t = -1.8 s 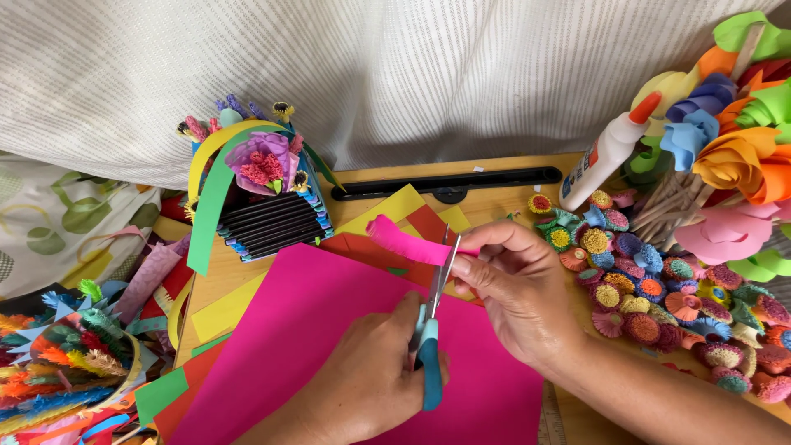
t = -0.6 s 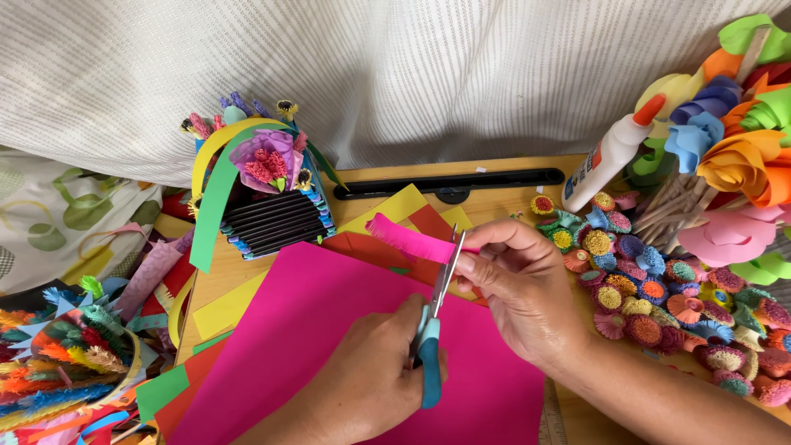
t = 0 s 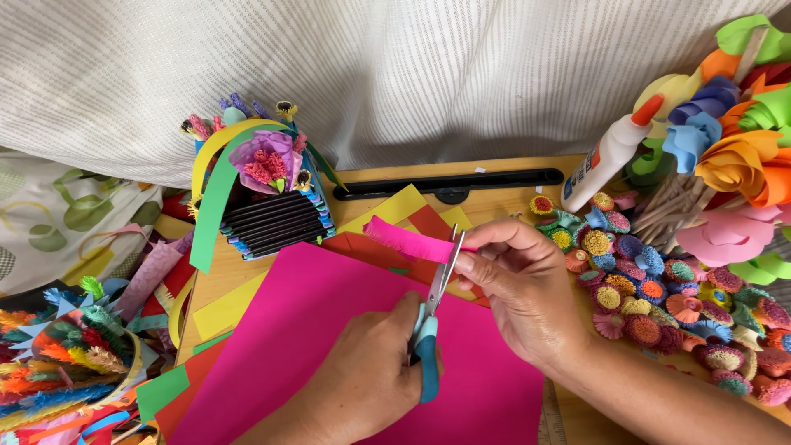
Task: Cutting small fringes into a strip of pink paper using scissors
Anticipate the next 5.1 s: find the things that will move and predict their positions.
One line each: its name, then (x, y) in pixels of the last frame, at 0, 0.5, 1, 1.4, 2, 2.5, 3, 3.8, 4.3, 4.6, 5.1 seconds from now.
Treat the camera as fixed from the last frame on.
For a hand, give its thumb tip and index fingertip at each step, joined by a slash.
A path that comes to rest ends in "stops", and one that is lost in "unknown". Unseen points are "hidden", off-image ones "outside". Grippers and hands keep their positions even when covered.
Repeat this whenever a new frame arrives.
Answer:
left hand: (427, 352)/(416, 343) (428, 354)/(414, 345) (434, 361)/(419, 350) (424, 351)/(414, 345) (443, 369)/(422, 353) (439, 367)/(419, 354) (445, 364)/(420, 358) (433, 362)/(415, 352) (436, 365)/(416, 353) (419, 356)/(410, 348) (420, 351)/(411, 344)

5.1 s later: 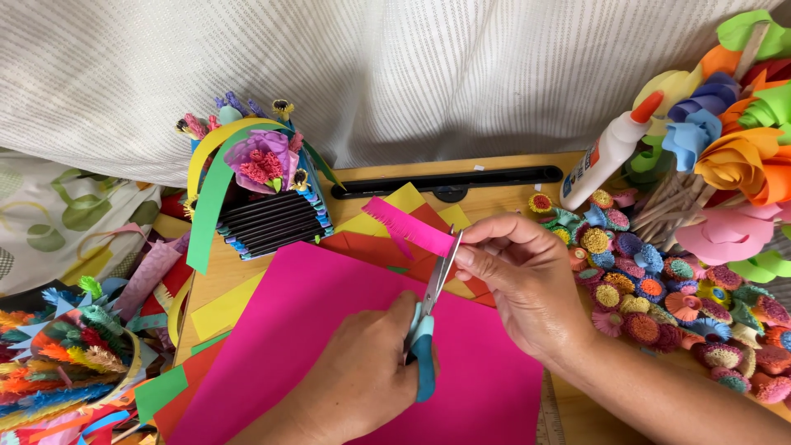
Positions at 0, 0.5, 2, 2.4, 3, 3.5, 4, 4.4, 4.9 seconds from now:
fringed pink paper strip: (412, 229) (416, 227) (423, 251) (425, 241) (424, 244) (433, 232) (424, 243) (437, 233) (421, 243)
left hand: (419, 350)/(410, 343) (421, 356)/(410, 349) (396, 359)/(392, 308) (440, 353)/(404, 341) (439, 361)/(415, 335) (425, 357)/(403, 327) stops
right hand: (462, 257)/(467, 238) (464, 256)/(470, 237) (485, 248)/(491, 210) (472, 260)/(479, 238) (468, 268)/(479, 249) (472, 260)/(485, 244) (469, 264)/(482, 250) (473, 265)/(482, 246) (468, 265)/(474, 248)

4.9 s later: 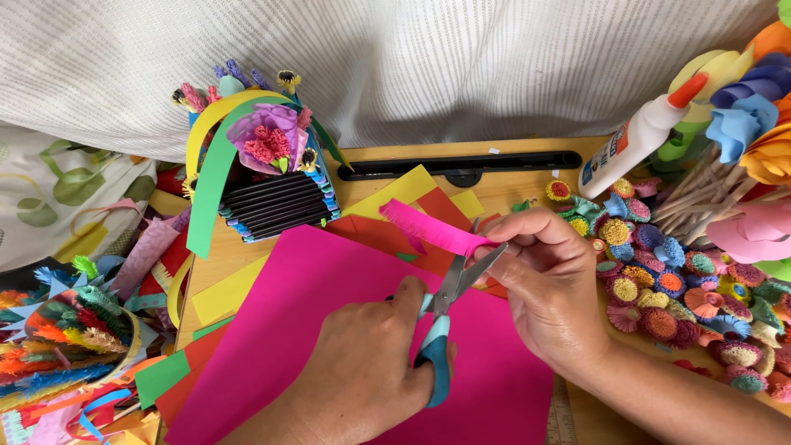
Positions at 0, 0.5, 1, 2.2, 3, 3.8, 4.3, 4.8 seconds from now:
fringed pink paper strip: (436, 231) (441, 228) (424, 245) (442, 228) (425, 240) (418, 250) (431, 238) (427, 239)
right hand: (487, 256)/(494, 237) (485, 259)/(492, 241) (472, 269)/(488, 257) (491, 256)/(498, 238) (479, 265)/(489, 253) (470, 274)/(484, 259) (481, 264)/(487, 247) (480, 262)/(487, 252)

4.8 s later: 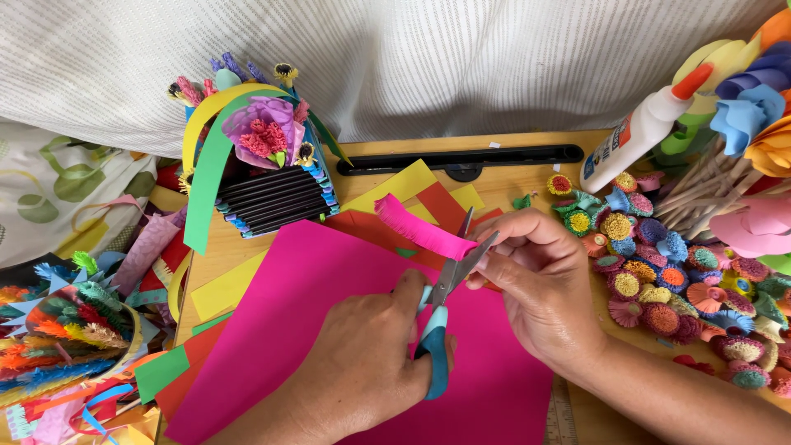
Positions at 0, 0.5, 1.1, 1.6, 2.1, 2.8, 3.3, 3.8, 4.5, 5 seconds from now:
fringed pink paper strip: (425, 234) (421, 232) (415, 242) (412, 244) (412, 244) (438, 221) (426, 230) (419, 234) stops
right hand: (478, 257)/(486, 246) (475, 261)/(486, 249) (468, 267)/(478, 253) (469, 265)/(479, 253) (467, 267)/(480, 253) (492, 252)/(495, 232) (481, 258)/(486, 238) (474, 263)/(482, 250) stops

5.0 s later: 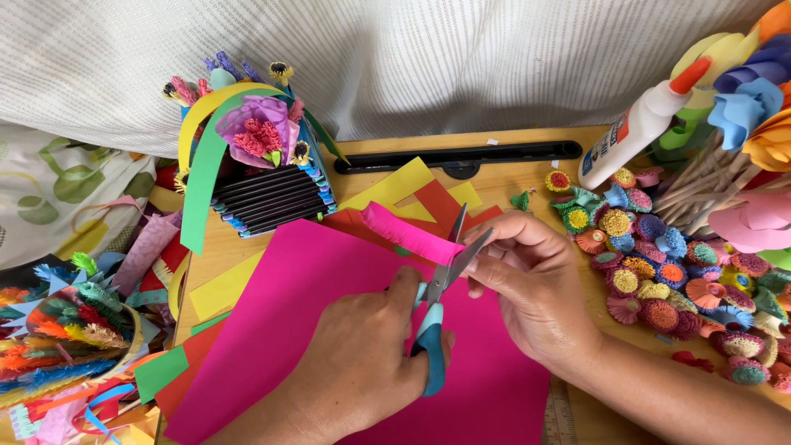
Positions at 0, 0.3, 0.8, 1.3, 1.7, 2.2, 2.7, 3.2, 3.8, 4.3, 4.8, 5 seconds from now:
fringed pink paper strip: (412, 236) (436, 220) (427, 221) (420, 226) (418, 228) (408, 235) (410, 235) (408, 236) (405, 235) (417, 226) (433, 216) (435, 220)
left hand: (437, 336)/(413, 306) (435, 338)/(408, 311) (440, 339)/(414, 308) (436, 339)/(414, 307) (437, 334)/(412, 306) (439, 336)/(415, 311) (427, 334)/(416, 314) (422, 333)/(414, 316) (422, 331)/(413, 311) (433, 337)/(413, 307) stops
right hand: (467, 261)/(478, 248) (481, 250)/(486, 231) (479, 255)/(483, 233) (473, 258)/(481, 245) (471, 258)/(482, 246) (465, 264)/(478, 244) (465, 262)/(476, 246) (466, 260)/(476, 249) (470, 251)/(465, 230) (471, 257)/(469, 249) (491, 252)/(485, 234) (489, 256)/(484, 237)

